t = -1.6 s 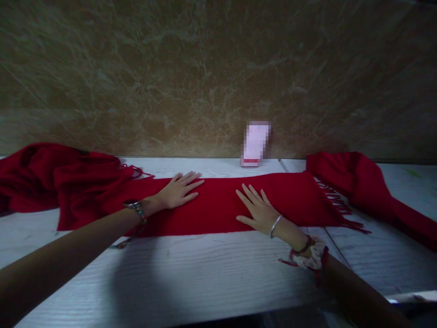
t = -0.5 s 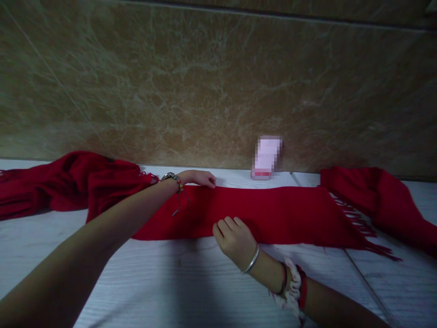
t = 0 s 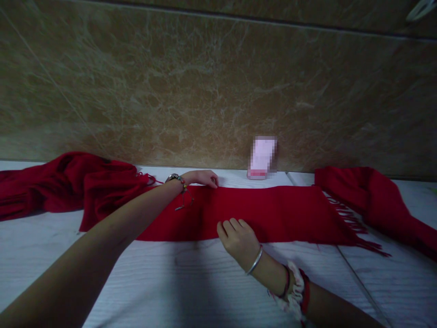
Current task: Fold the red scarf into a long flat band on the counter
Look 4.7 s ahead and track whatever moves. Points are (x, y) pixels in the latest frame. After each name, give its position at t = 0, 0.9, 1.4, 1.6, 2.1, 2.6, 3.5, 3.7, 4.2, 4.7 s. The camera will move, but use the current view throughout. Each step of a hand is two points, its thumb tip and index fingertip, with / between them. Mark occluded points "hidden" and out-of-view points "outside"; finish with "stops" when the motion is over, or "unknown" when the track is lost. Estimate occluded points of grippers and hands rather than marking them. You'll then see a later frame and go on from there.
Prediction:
red fringed scarf: (210, 213) (270, 199) (274, 215) (273, 215) (270, 214) (244, 207) (237, 196) (236, 196) (235, 197) (236, 210)
left hand: (215, 188)/(217, 189) (292, 160)/(304, 159) (309, 184)/(321, 189) (311, 185)/(320, 188) (277, 197)/(278, 183) (229, 194)/(234, 186) (227, 214)/(239, 212) (225, 211)/(235, 212) (233, 223)/(245, 224) (251, 196)/(249, 182)
right hand: (221, 227)/(218, 227) (351, 214)/(328, 192) (367, 235)/(338, 219) (360, 238)/(331, 222) (309, 198)/(305, 185) (267, 198)/(267, 185) (277, 220)/(267, 214) (282, 216)/(270, 213) (283, 223)/(272, 220) (262, 191)/(260, 179)

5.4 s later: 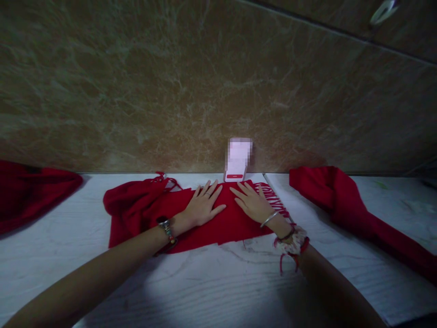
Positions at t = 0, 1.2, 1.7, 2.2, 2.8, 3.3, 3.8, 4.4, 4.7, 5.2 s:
red fringed scarf: (208, 223) (215, 222) (215, 220) (215, 209) (208, 211) (218, 202) (209, 202) (207, 201) (203, 204) (203, 204)
right hand: (239, 196)/(232, 186) (245, 202)/(248, 188) (237, 206)/(238, 190) (246, 202)/(247, 188) (233, 210)/(229, 195) (212, 226)/(195, 221) (216, 220)/(199, 214) (218, 203)/(211, 199) (212, 217)/(204, 205) (214, 211)/(206, 207)

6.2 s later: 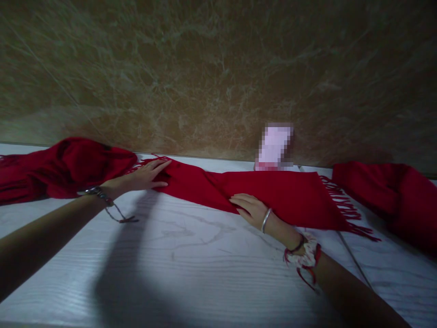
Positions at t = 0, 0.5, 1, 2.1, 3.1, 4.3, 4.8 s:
left hand: (169, 183)/(170, 162) (172, 180)/(178, 168) (206, 198)/(208, 185) (150, 185)/(160, 185) (140, 187)/(152, 189) (140, 185)/(145, 182) (145, 190)/(145, 169)
right hand: (238, 208)/(227, 202) (237, 210)/(225, 204) (240, 204)/(229, 201) (241, 210)/(225, 205) (246, 208)/(225, 206) stops

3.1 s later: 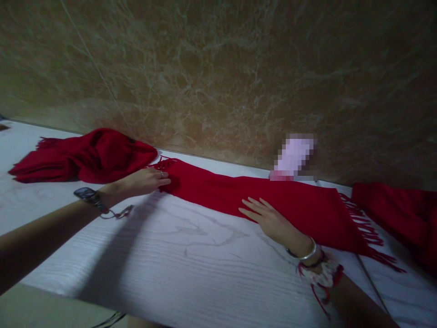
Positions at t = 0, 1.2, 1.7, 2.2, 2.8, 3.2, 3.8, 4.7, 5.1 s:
left hand: (159, 180)/(169, 184) (160, 179)/(164, 176) (163, 184)/(166, 164) unknown
right hand: (260, 215)/(238, 210) (260, 217)/(238, 212) (259, 216)/(238, 211) (260, 217)/(238, 212) (249, 221)/(237, 211) (249, 177)/(240, 176) (235, 191)/(228, 188) (224, 205)/(216, 191) (222, 206)/(215, 194)

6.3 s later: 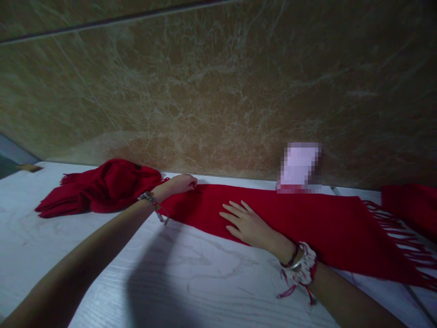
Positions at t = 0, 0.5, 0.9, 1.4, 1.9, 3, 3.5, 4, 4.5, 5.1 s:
red fringed scarf: (259, 215) (260, 214) (259, 215) (258, 215) (258, 215) (245, 212) stops
left hand: (192, 187)/(193, 189) (193, 179)/(196, 178) (177, 187)/(187, 181) (170, 196)/(176, 191) (179, 205)/(187, 194) (169, 206)/(175, 205) (169, 208)/(179, 201) (167, 204)/(173, 195) (165, 207)/(173, 201) (156, 214)/(163, 215)
right hand: (226, 226)/(219, 214) (226, 227)/(219, 214) (227, 226)/(219, 214) (228, 226)/(219, 215) (229, 227)/(220, 215) (183, 173)/(182, 173) (184, 178)/(176, 175) (177, 191)/(174, 183) (181, 207)/(178, 199) (189, 225)/(188, 227)

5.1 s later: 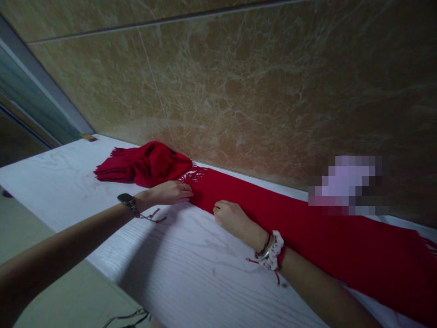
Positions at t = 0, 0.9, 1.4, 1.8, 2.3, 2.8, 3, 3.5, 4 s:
left hand: (187, 198)/(192, 200) (187, 192)/(192, 194) (183, 198)/(186, 201) (182, 186)/(187, 189) (183, 199)/(184, 203) (181, 203)/(183, 205) (192, 202)/(199, 197) (198, 202)/(205, 192) (214, 196)/(218, 185)
right hand: (217, 215)/(214, 216) (214, 213)/(213, 211) (213, 211)/(209, 214) (215, 205)/(207, 203) (212, 216)/(205, 215) (212, 219)/(202, 216) (210, 220)/(201, 216) (210, 217)/(207, 203) (222, 208)/(226, 192)

